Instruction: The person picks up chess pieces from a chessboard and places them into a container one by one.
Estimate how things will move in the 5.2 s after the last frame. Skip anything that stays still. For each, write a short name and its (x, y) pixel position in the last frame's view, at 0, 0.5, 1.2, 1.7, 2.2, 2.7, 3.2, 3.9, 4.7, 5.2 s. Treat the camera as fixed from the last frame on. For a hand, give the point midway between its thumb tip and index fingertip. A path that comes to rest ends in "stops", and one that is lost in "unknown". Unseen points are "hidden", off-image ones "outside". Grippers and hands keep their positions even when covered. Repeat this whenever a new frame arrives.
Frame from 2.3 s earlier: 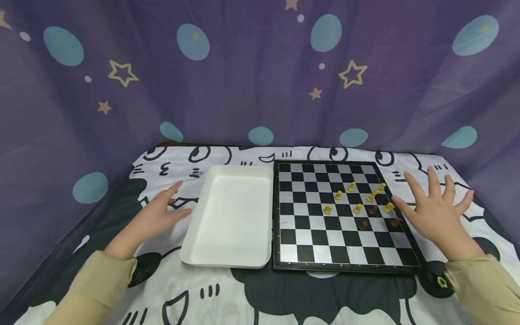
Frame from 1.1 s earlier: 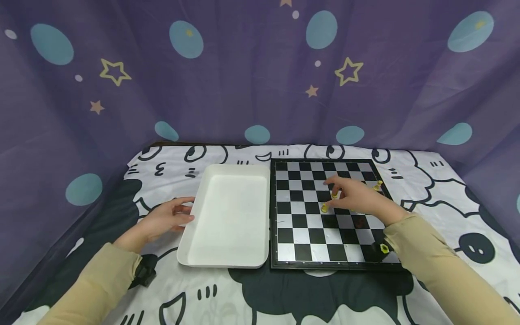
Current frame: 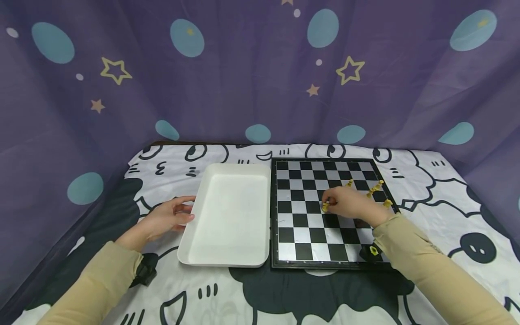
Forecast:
yellow chess pawn: (325, 207) (321, 205) (307, 192) (265, 174) (219, 178) (221, 189) (223, 192) stops
right hand: (319, 207) (315, 205) (301, 191) (257, 175) (212, 182) (215, 192) (218, 196) (218, 191) (214, 187) (218, 197)

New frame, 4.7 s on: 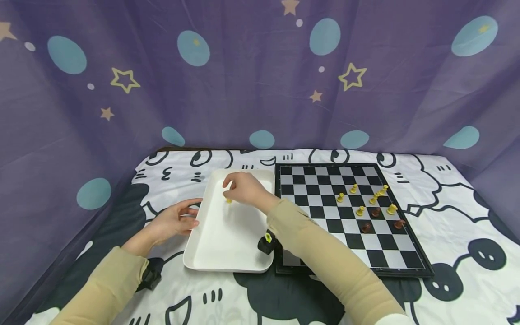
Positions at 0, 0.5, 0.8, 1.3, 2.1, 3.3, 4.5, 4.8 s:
right hand: (218, 192) (223, 201) (230, 208) (254, 221) (303, 212) (334, 194) stops

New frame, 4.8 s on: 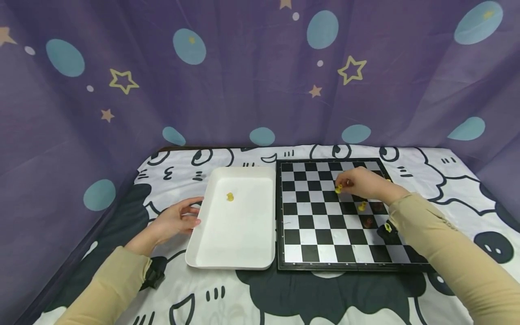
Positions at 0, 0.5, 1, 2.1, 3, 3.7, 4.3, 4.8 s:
yellow chess pawn: (339, 189) (325, 186) (298, 177) (237, 191) (236, 193) (239, 193) stops
right hand: (333, 191) (318, 187) (291, 178) (230, 191) (229, 194) (233, 194) (234, 194) (232, 190)

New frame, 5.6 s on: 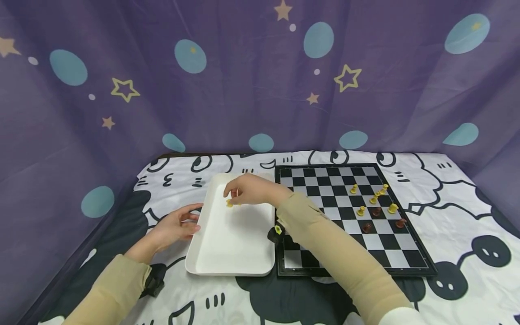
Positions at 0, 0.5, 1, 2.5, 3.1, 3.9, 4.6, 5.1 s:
right hand: (221, 201) (224, 215) (251, 225) (352, 219) (360, 227) (361, 230) unknown

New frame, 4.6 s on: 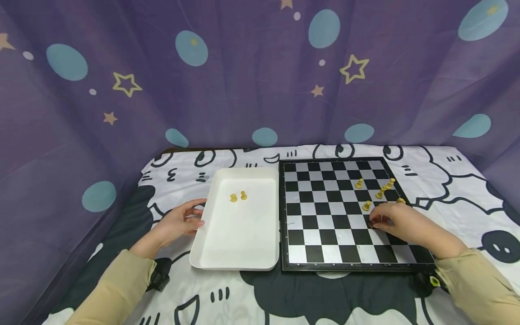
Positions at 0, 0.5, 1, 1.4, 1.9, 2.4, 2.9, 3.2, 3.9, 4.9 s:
dark brown chess pawn: (371, 222) (369, 222) (363, 218) (349, 209) (321, 195) (280, 182) (244, 179) (224, 187) (225, 202) (228, 209)

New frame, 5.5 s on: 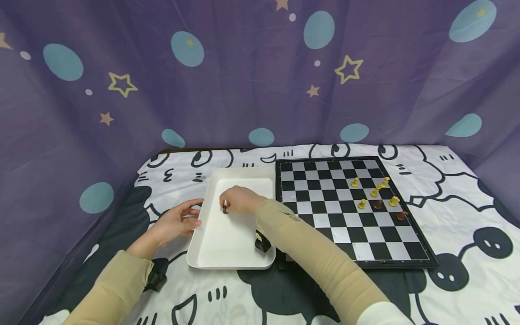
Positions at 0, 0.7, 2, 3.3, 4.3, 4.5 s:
right hand: (219, 210) (215, 203) (233, 222) (308, 218) (381, 204) (389, 208)

